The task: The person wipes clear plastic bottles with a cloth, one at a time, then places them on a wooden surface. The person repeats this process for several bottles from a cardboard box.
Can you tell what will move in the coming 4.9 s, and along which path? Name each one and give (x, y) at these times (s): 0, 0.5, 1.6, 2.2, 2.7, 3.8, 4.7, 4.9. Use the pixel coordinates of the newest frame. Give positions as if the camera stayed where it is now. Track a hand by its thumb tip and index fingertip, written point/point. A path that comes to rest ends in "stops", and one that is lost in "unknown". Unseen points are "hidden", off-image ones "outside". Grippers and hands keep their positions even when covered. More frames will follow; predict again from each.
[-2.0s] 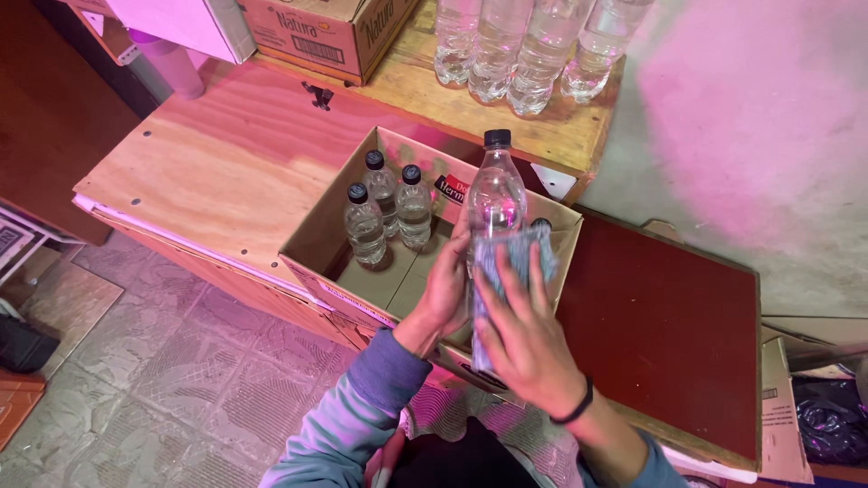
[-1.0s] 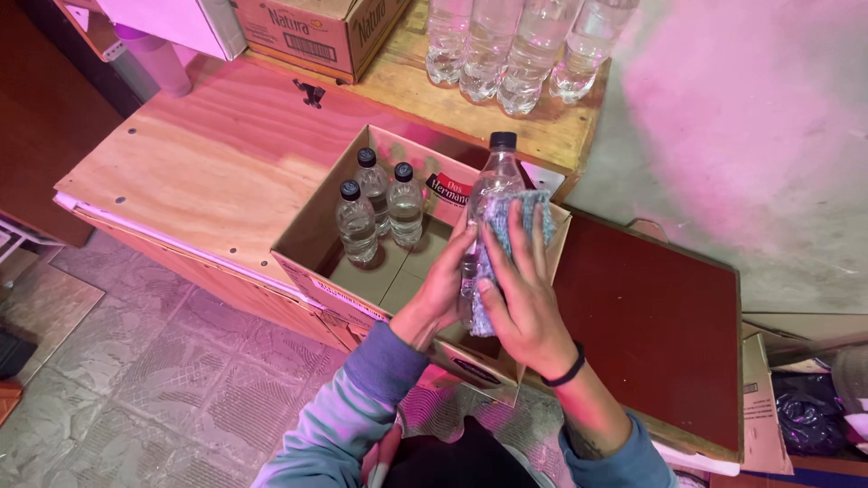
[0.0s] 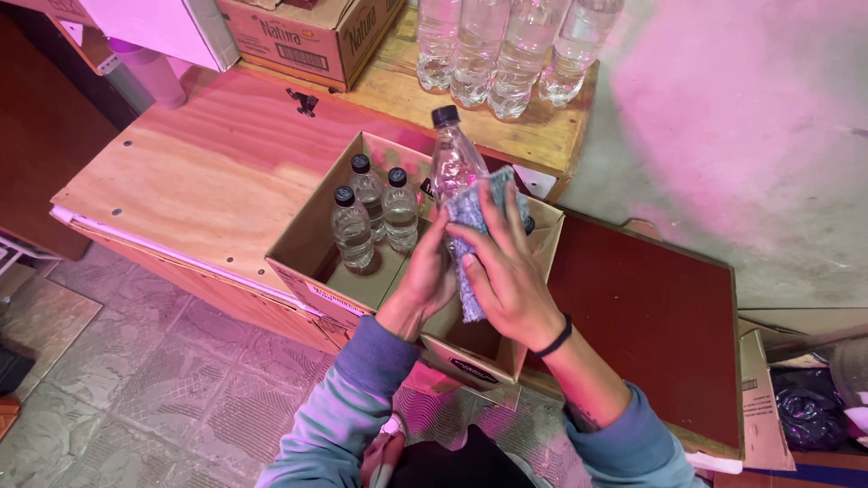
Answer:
blue knitted cloth: (479, 224) (492, 221) (494, 252) (519, 308) (523, 317) (530, 316) (500, 269) (500, 266)
clear plastic bottle with black cap: (465, 201) (481, 216) (486, 210) (493, 200) (605, 61) (572, 62) stops
left hand: (443, 205)/(474, 196) (463, 222)/(473, 201) (463, 223)/(460, 189) (494, 220)/(460, 166) (601, 94)/(575, 30) (569, 127)/(564, 95) (407, 231)/(388, 182) (413, 228)/(394, 182)
right hand: (467, 255)/(445, 226) (477, 239)/(482, 186) (472, 280)/(475, 230) (520, 298)/(514, 257) (530, 308)/(521, 271) (535, 306)/(523, 274) (501, 253)/(490, 221) (503, 252)/(491, 220)

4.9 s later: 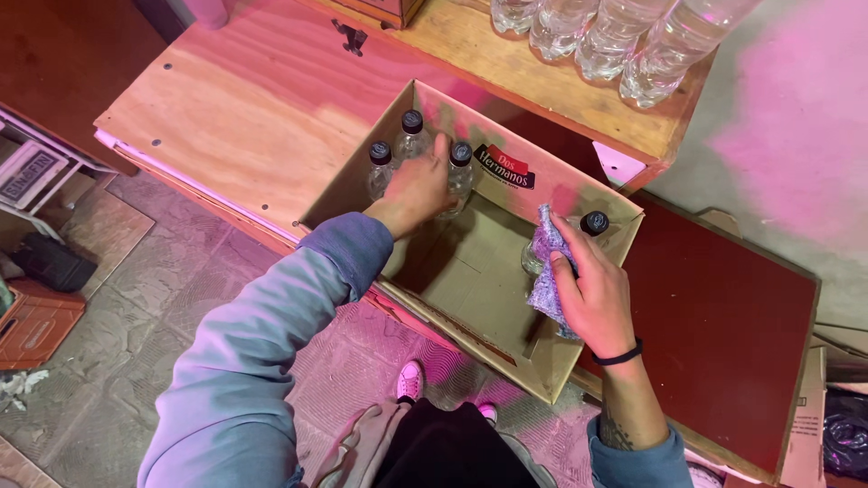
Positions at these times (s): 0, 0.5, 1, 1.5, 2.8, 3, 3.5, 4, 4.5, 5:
blue knitted cloth: (551, 271) (565, 257) (561, 251) (566, 245) (562, 189) (546, 250) (549, 216) (565, 200) (555, 177) (550, 181)
clear plastic bottle with black cap: (457, 182) (508, 169) (567, 199) (556, 200) (556, 212) (549, 203) stops
left hand: (455, 202)/(441, 147) (509, 192)/(481, 138) (551, 170)/(561, 136) (539, 194)/(550, 175) (524, 166)/(570, 182) (518, 200)/(541, 201) (527, 201)/(529, 160) (542, 206)/(552, 177) (513, 185)/(528, 157) (528, 194)/(524, 150)
right hand: (556, 255)/(549, 216) (580, 248)/(586, 203) (557, 262)/(578, 204) (535, 270)/(535, 217) (537, 211)/(547, 145) (527, 276)/(535, 214) (529, 238)/(544, 176) (554, 217)/(581, 141) (540, 199)/(547, 135) (544, 194)/(551, 133)

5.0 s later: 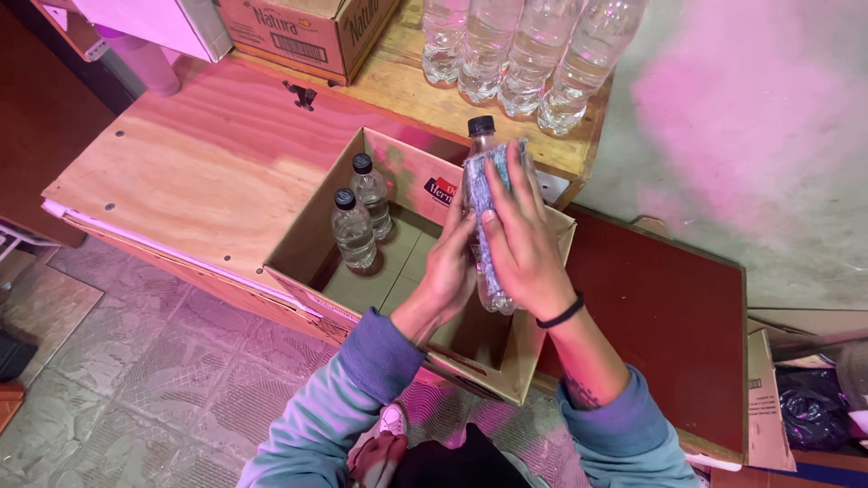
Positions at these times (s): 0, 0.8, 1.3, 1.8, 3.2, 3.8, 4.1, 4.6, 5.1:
blue knitted cloth: (491, 201) (498, 282) (498, 261) (500, 250) (491, 202) (494, 184) (500, 290) (499, 336) (505, 337)
clear plastic bottle with black cap: (490, 217) (486, 202) (485, 206) (485, 203) (481, 207) (491, 217) (495, 217) (489, 202) (454, 19)
left hand: (476, 215)/(468, 178) (476, 213)/(490, 190) (467, 220)/(491, 207) (481, 216)/(485, 205) (482, 213)/(490, 202) (467, 215)/(476, 186) (487, 216)/(475, 177) (476, 181)/(423, 110) (461, 48)/outside
right hand: (488, 212)/(485, 161) (487, 314)/(484, 264) (480, 293)/(479, 243) (491, 271)/(499, 216) (487, 209)/(486, 152) (481, 193)/(481, 137) (496, 305)/(490, 259) (515, 322)/(503, 286) (516, 324)/(506, 287)

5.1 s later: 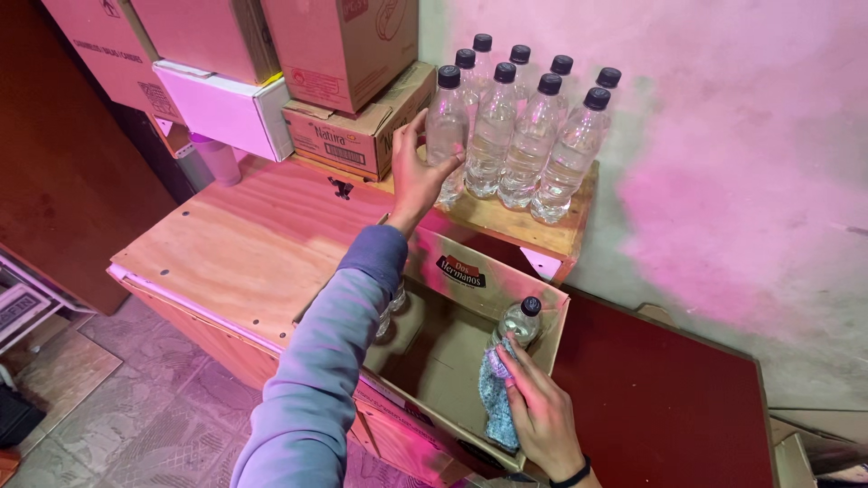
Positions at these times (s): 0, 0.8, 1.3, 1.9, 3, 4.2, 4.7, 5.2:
blue knitted cloth: (499, 393) (499, 393) (493, 380) (491, 380) (502, 339) (489, 346) (486, 350) (491, 362)
clear plastic bottle with black cap: (446, 140) (438, 169) stops
clear plastic bottle with black cap: (382, 320) (382, 320) (382, 320) (374, 290) (495, 301) (474, 292) stops
left hand: (464, 157)/(424, 110) (428, 190)/(412, 141) (363, 312)/(356, 260) (375, 317)/(366, 283) (475, 280)/(495, 271) (465, 296)/(480, 278) (468, 300)/(462, 264) (475, 311)/(466, 272)
right hand: (509, 382)/(500, 345) (514, 384)/(506, 345) (502, 363)/(485, 329) (503, 367)/(488, 336) (485, 365)/(482, 321) (470, 372)/(471, 322) (473, 374)/(468, 325) (481, 387)/(479, 335)

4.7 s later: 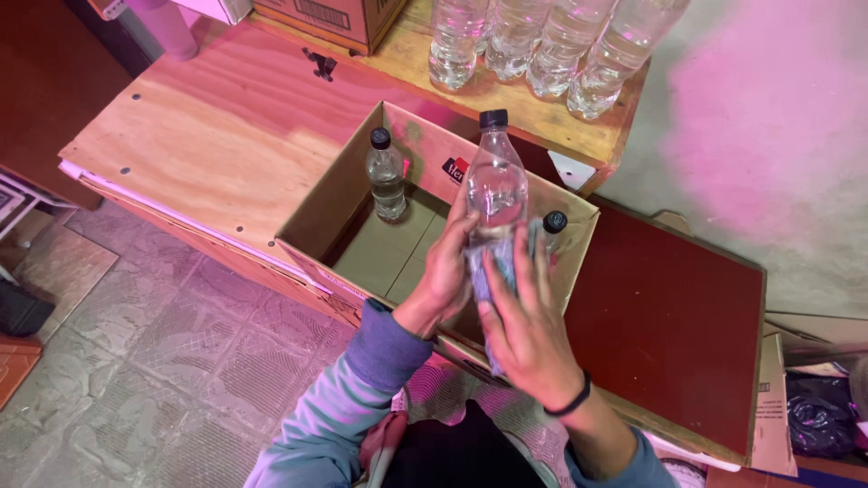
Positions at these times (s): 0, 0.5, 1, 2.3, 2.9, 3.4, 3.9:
blue knitted cloth: (502, 275) (506, 288) (497, 279) (510, 228) (521, 202) (509, 228) (513, 253)
clear plastic bottle with black cap: (496, 210) (499, 205) (502, 205) (507, 221) (512, 230) (506, 221) (512, 209)
left hand: (482, 216)/(475, 169) (490, 230)/(479, 179) (459, 208)/(478, 176) (476, 227)/(480, 184) (488, 231)/(488, 179) (485, 227)/(502, 197) (477, 213)/(490, 178)
right hand: (484, 301)/(481, 248) (493, 313)/(493, 259) (467, 320)/(478, 263) (493, 252)/(499, 190) (500, 223)/(519, 161) (504, 248)/(500, 187) (487, 302)/(498, 247)

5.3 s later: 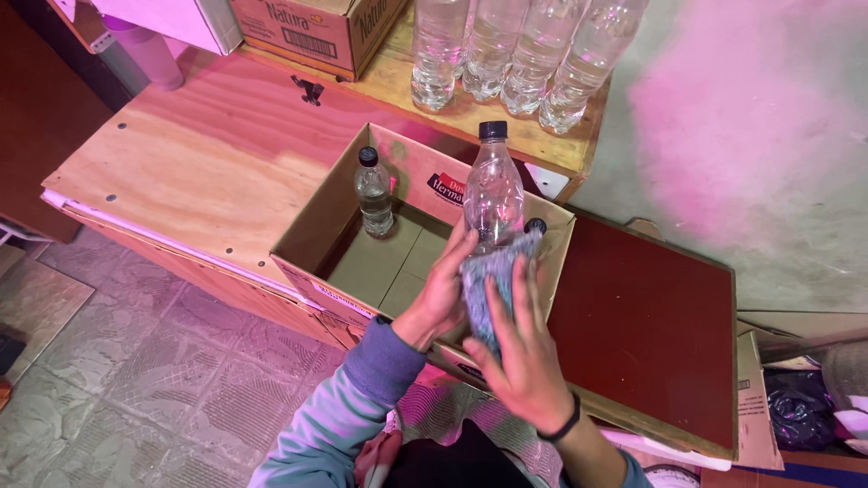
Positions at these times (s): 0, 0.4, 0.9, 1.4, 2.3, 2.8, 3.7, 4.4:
blue knitted cloth: (498, 282) (498, 198) (479, 210) (477, 190) (501, 274) (493, 291) (498, 297) (510, 295)
clear plastic bottle with black cap: (494, 217) (494, 225) (471, 207) (475, 210) (480, 198) (512, 80) (492, 39) (489, 65)
left hand: (477, 235)/(486, 197) (473, 239)/(481, 201) (463, 233)/(468, 197) (448, 225)/(477, 205) (480, 233)/(449, 175) (521, 125)/(466, 42) (510, 84)/(457, 21) (506, 254)/(528, 211)
right hand: (469, 343)/(492, 275) (471, 241)/(493, 175) (460, 267)/(474, 192) (446, 240)/(467, 170) (491, 318)/(495, 274) (502, 322)/(496, 283) (506, 323)/(499, 286) (529, 317)/(528, 285)

